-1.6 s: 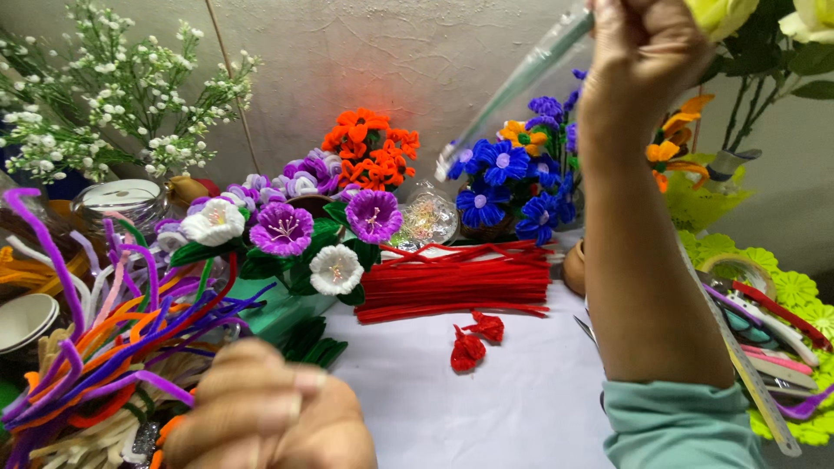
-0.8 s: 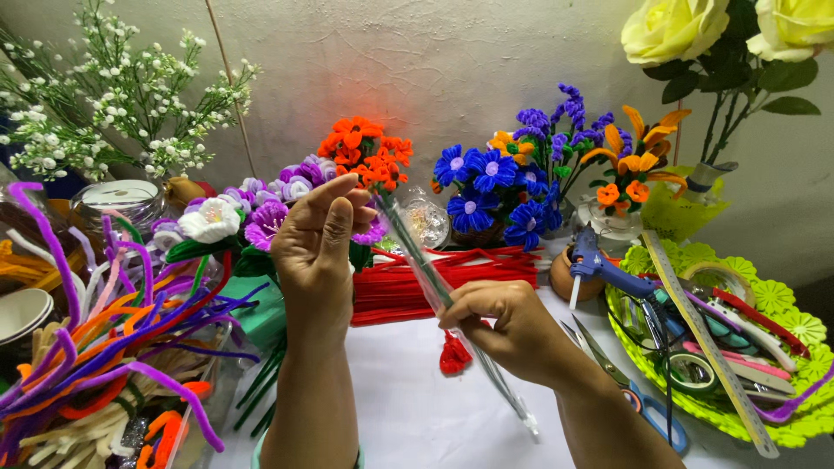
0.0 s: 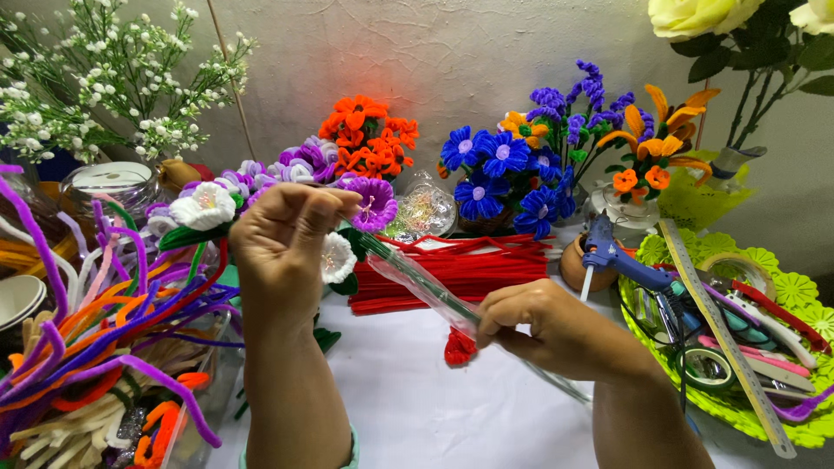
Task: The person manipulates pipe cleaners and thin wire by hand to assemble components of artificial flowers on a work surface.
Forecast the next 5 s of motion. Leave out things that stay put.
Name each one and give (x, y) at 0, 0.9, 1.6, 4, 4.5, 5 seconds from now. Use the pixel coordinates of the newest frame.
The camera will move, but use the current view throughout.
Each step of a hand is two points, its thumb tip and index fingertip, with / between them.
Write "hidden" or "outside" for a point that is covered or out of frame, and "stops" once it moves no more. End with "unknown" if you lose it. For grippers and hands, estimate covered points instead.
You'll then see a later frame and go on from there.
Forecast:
clear packet of green floral wires: (463, 317) (483, 318) (524, 267) (460, 85) stops
thin green floral wire: (341, 211) (369, 237) (296, 340) hidden hidden (261, 314)
left hand: (325, 196)/(334, 202) (315, 194)/(314, 183) (24, 418)/(74, 433) unknown
right hand: (486, 340)/(482, 349) (502, 347)/(501, 354) (532, 285)/(518, 282) (454, 115)/(445, 108) (456, 105)/(455, 105) (463, 117)/(448, 115)

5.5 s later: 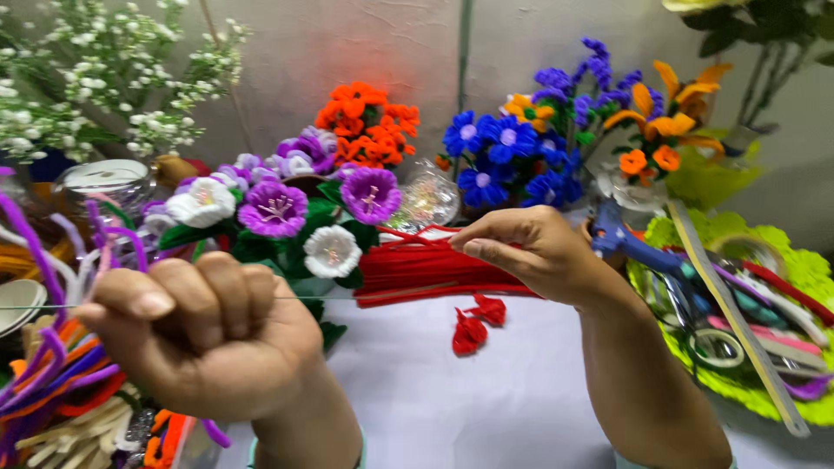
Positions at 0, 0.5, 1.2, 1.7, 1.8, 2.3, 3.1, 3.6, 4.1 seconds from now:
thin green floral wire: (297, 298) (323, 321) (477, 320) (535, 328) (540, 327) (540, 337) (542, 266) (495, 257) (433, 276)
left hand: (92, 319)/(169, 314) (105, 379)/(170, 354) (327, 286)/(395, 313) (522, 316)/(522, 355) (523, 316)/(518, 355) (522, 319)/(519, 359) (489, 297)/(472, 263) (465, 282)/(496, 294) (431, 270)/(458, 272)
right hand: (469, 245)/(453, 244) (468, 308)/(463, 298) (557, 237)/(554, 239) (592, 253)/(584, 244) (589, 257)/(580, 244) (580, 267)/(570, 252) (604, 244)/(592, 242) (476, 343)/(459, 319) (433, 350)/(416, 340)

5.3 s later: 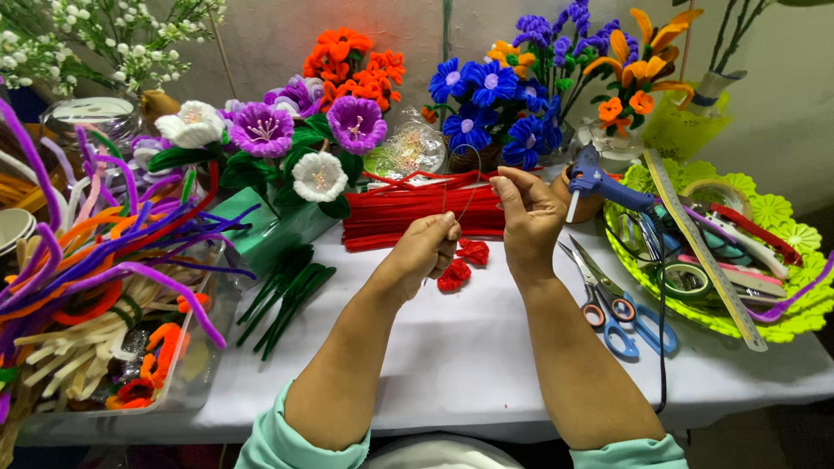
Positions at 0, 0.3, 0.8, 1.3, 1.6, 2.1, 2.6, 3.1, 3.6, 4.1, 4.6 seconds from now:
thin green floral wire: (463, 189) (440, 185) (404, 189) (415, 190) (469, 199) (481, 206) (459, 217) (462, 216) (466, 219) (476, 221) (475, 226)
left hand: (452, 211)/(451, 234) (427, 197)/(434, 219) (399, 188)/(410, 204) (410, 193)/(420, 213) (449, 212)/(453, 240) (477, 235)/(479, 264) (458, 250)/(458, 280) (456, 250)/(456, 280) (460, 251)/(458, 284) (469, 256)/(468, 287) (469, 254)/(451, 278)
right hand: (498, 178)/(498, 168) (458, 200)/(459, 186) (415, 259)/(424, 222) (418, 263)/(429, 233) (500, 177)/(502, 167) (511, 176)/(512, 166) (489, 187)/(483, 182) (496, 187)/(488, 184) (494, 185)/(486, 182) (499, 186)/(490, 185) (497, 189)/(486, 178)

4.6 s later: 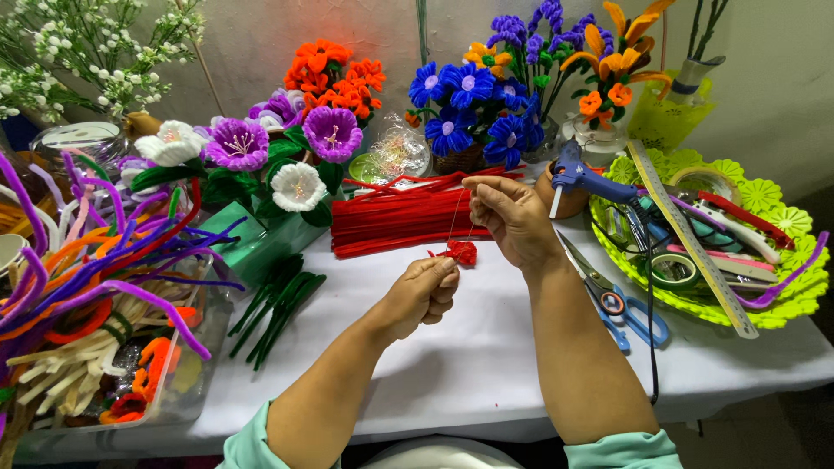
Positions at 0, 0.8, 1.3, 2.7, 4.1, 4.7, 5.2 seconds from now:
thin green floral wire: (459, 228) (473, 242) (469, 239) (421, 252) (439, 232) (434, 262) (435, 284)
left hand: (454, 255)/(438, 280) (458, 266)/(441, 288) (456, 264)/(443, 290) (425, 234)/(438, 251) (430, 244)/(433, 241) (442, 255)/(443, 250) (445, 255)/(444, 251)
right hand: (479, 190)/(468, 180) (500, 199)/(487, 193) (501, 199)/(490, 194) (433, 222)/(428, 218) (468, 188)/(470, 188) (458, 195)/(459, 194) (437, 212)/(438, 202)

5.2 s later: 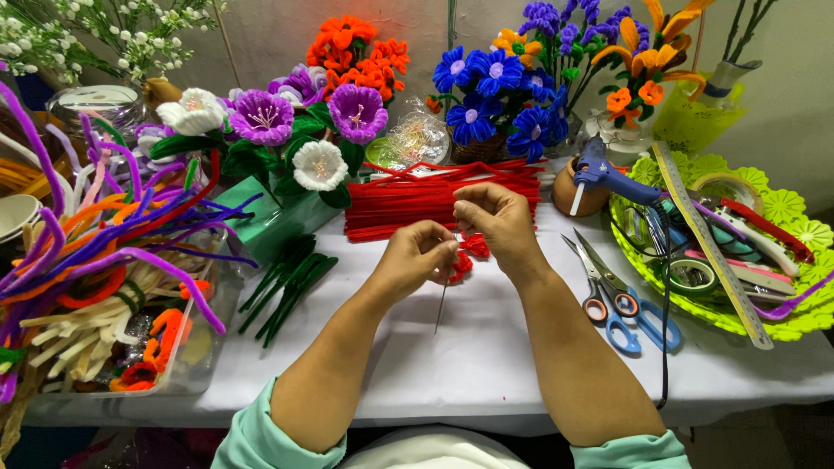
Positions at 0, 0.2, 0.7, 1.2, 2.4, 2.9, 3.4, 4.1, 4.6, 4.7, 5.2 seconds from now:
thin green floral wire: (447, 274) (440, 266) (418, 227) (411, 212) (417, 228) (410, 288) (396, 287) (394, 292) (401, 288) stops
left hand: (459, 246)/(458, 241) (439, 225)/(439, 223) (384, 195)/(381, 193) (351, 190)/(350, 187) (375, 196)/(383, 198) (410, 218)/(412, 217) (417, 234)/(413, 232) stops
right hand: (455, 201)/(456, 191) (437, 213)/(438, 195) (434, 245)/(429, 238) (457, 236)/(450, 229) (434, 247)/(431, 240) (434, 163)/(429, 145) (424, 149)/(425, 145) (426, 148)/(423, 145) (414, 153)/(412, 154) (409, 157)/(406, 157) (416, 143)/(416, 144)

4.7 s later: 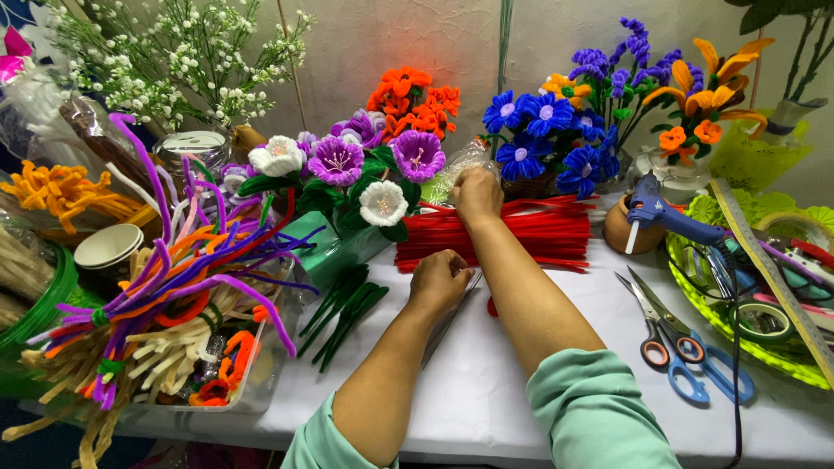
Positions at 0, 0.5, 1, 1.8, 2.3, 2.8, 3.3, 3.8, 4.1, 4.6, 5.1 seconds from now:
small clear bag of flower stamens: (463, 169) (461, 168) (481, 181) (488, 264) (498, 272) (496, 273) (496, 273) (499, 271) (499, 273) (493, 257) (490, 254)
pale pink flower stamen: hidden hidden hidden hidden hidden hidden hidden hidden (494, 274) (460, 234) (461, 248)
left hand: (468, 272)/(465, 269) (468, 272)/(467, 268) (466, 259)/(463, 263) (469, 265)/(468, 254) (492, 250)/(488, 239) (488, 247)/(488, 248) (502, 271)/(504, 264) (504, 276)/(503, 272) (497, 272)/(495, 267) (461, 243)/(461, 244) (458, 258)/(460, 260)
right hand: (458, 191)/(456, 191) (467, 179)/(467, 180) (481, 172)/(484, 171) (494, 291)/(492, 283) (499, 264)/(504, 256) (498, 252)/(496, 244) (494, 260)/(492, 258) (498, 255)/(494, 254) (498, 253)/(498, 250) (473, 297)/(474, 293) (464, 289)/(457, 288)

